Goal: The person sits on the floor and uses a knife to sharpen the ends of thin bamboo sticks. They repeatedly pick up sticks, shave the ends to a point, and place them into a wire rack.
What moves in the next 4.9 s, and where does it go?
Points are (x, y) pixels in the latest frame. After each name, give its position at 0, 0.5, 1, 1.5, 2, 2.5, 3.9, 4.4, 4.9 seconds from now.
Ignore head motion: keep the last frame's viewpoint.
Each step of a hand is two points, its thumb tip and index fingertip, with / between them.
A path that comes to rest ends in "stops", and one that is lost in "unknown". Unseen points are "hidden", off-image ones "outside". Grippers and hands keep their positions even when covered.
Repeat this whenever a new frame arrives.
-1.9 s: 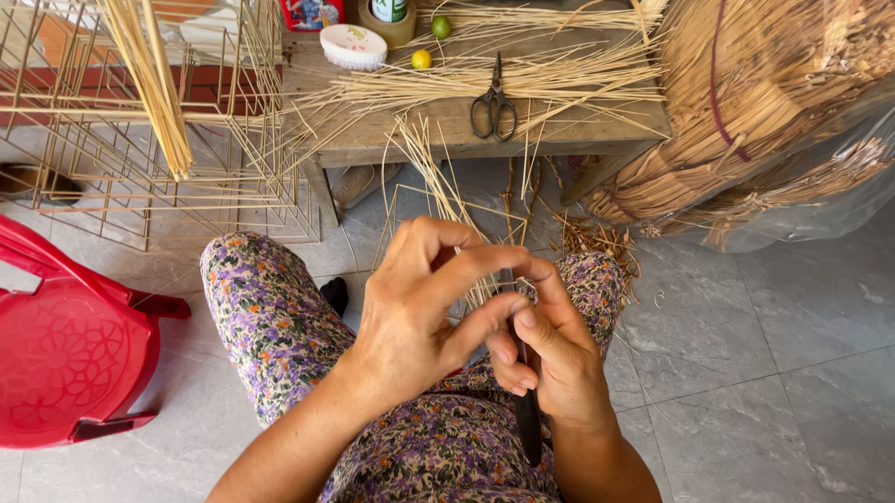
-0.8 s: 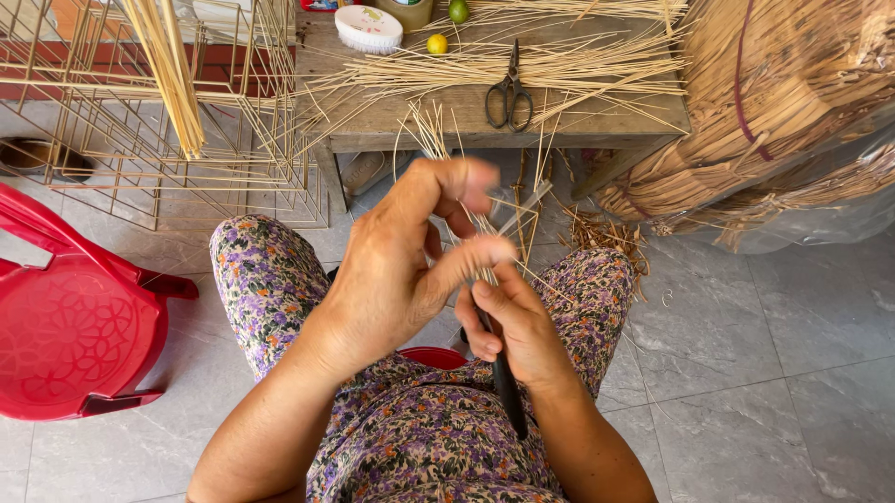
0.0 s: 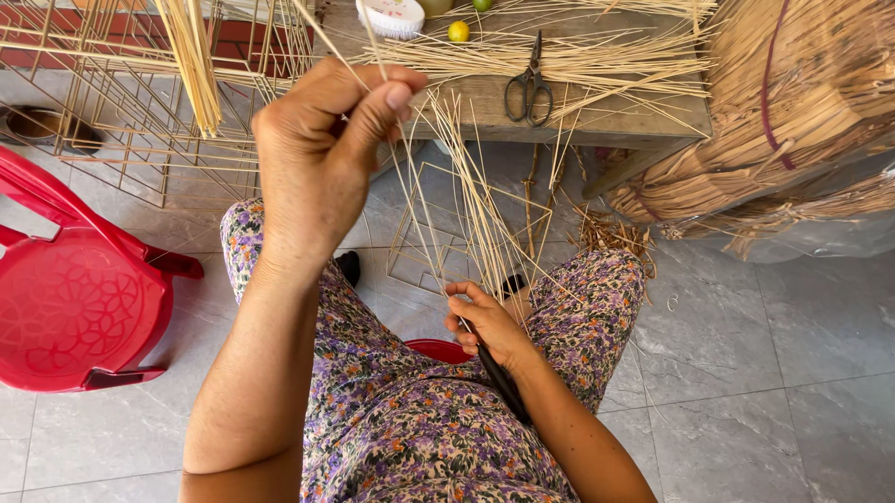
black-handled knife: (482, 352) (517, 348) (533, 296) (543, 310) (520, 333) (512, 335) (537, 356) (509, 409) (501, 416)
flat bamboo stick: hidden hidden hidden hidden hidden hidden (422, 343) (372, 376) (362, 378)
left hand: (402, 82)/(412, 67) (382, 98)/(393, 91) (400, 198)/(406, 189) (194, 82)/(191, 67) (170, 49)/(161, 68) (121, 15)/(121, 29) (484, 347)/(485, 315) (450, 362)/(462, 346) (448, 355)/(452, 341)
right hand: (454, 300)/(447, 295) (489, 286)/(475, 267) (499, 262)/(508, 270) (531, 255)/(516, 254) (504, 287)/(484, 288) (497, 286)/(477, 289) (516, 340)/(502, 320) (521, 385)/(484, 337) (519, 375)/(472, 329)

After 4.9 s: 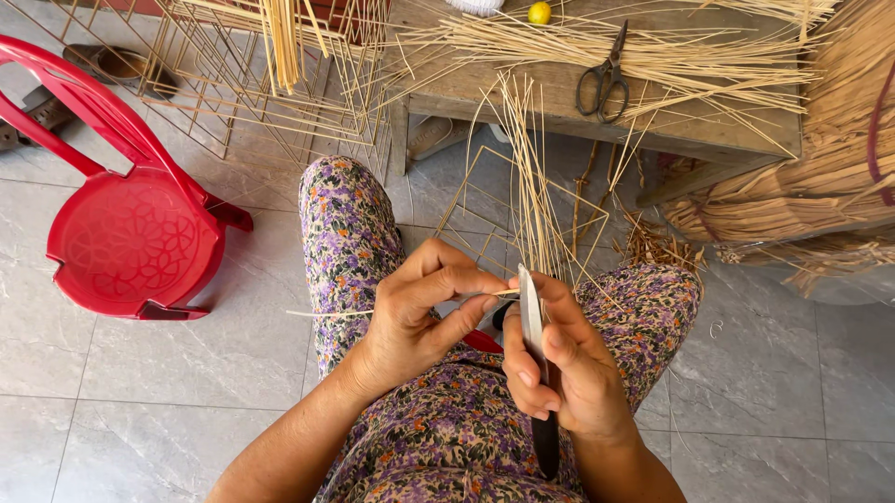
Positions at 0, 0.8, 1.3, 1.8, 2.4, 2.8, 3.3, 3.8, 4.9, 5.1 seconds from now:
black-handled knife: (538, 367) (534, 373) (532, 374) (531, 369) (524, 356) (514, 360) (476, 338) (482, 326) (556, 342) (552, 341)
flat bamboo stick: (406, 307) (411, 319) (410, 317) (407, 294) (460, 291) (453, 270) (597, 171) (461, 51) (433, 304) (429, 307)
left hand: (492, 300)/(500, 284) (499, 305)/(504, 290) (495, 308)/(504, 293) (483, 307)/(504, 294) (483, 303)/(497, 278) (505, 299)/(522, 249) (652, 132)/(650, 131) outside (521, 279)/(534, 253) (517, 280)/(531, 253)
right hand: (563, 328)/(519, 279) (558, 337)/(523, 283) (557, 342)/(523, 289) (552, 332)/(521, 293) (541, 312)/(514, 282) (512, 292)/(491, 285) (431, 268)/(434, 283) (452, 268)/(443, 264) (584, 310)/(556, 247) (579, 312)/(551, 251)

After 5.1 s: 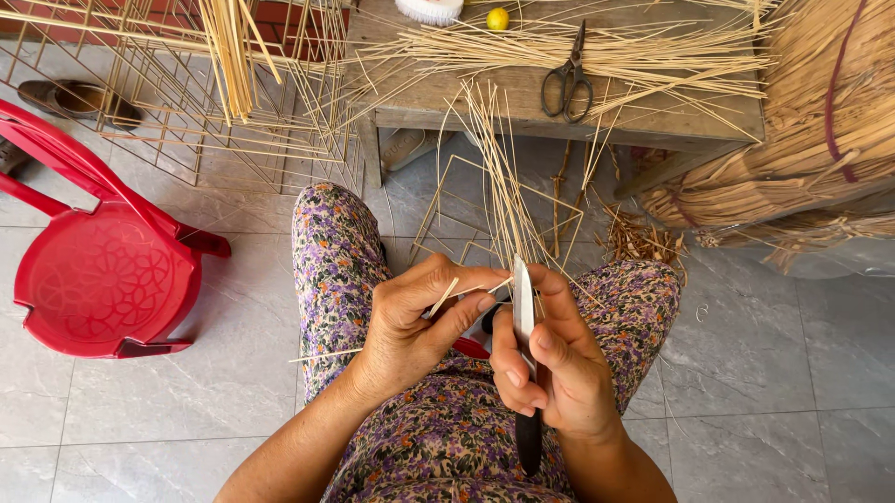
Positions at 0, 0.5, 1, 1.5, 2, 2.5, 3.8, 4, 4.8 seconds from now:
black-handled knife: (526, 361) (522, 366) (521, 365) (522, 367) (521, 365) (525, 364) (522, 353) (516, 354) (483, 360)
flat bamboo stick: (403, 335) (399, 334) (399, 333) (400, 333) (401, 333) (402, 337) (408, 305) (408, 295) (433, 263)
left hand: (489, 301)/(499, 274) (482, 302)/(494, 275) (480, 303)/(492, 276) (480, 310)/(498, 279) (477, 305)/(496, 280) (479, 313)/(501, 282) (492, 299)/(485, 281) (486, 292)/(485, 278) (533, 240)/(515, 230)
right hand: (549, 330)/(519, 270) (546, 334)/(516, 277) (546, 336)/(517, 275) (546, 336)/(519, 277) (543, 331)/(515, 279) (550, 327)/(522, 272) (541, 308)/(511, 273) (532, 308)/(507, 283) (449, 286)/(438, 274)

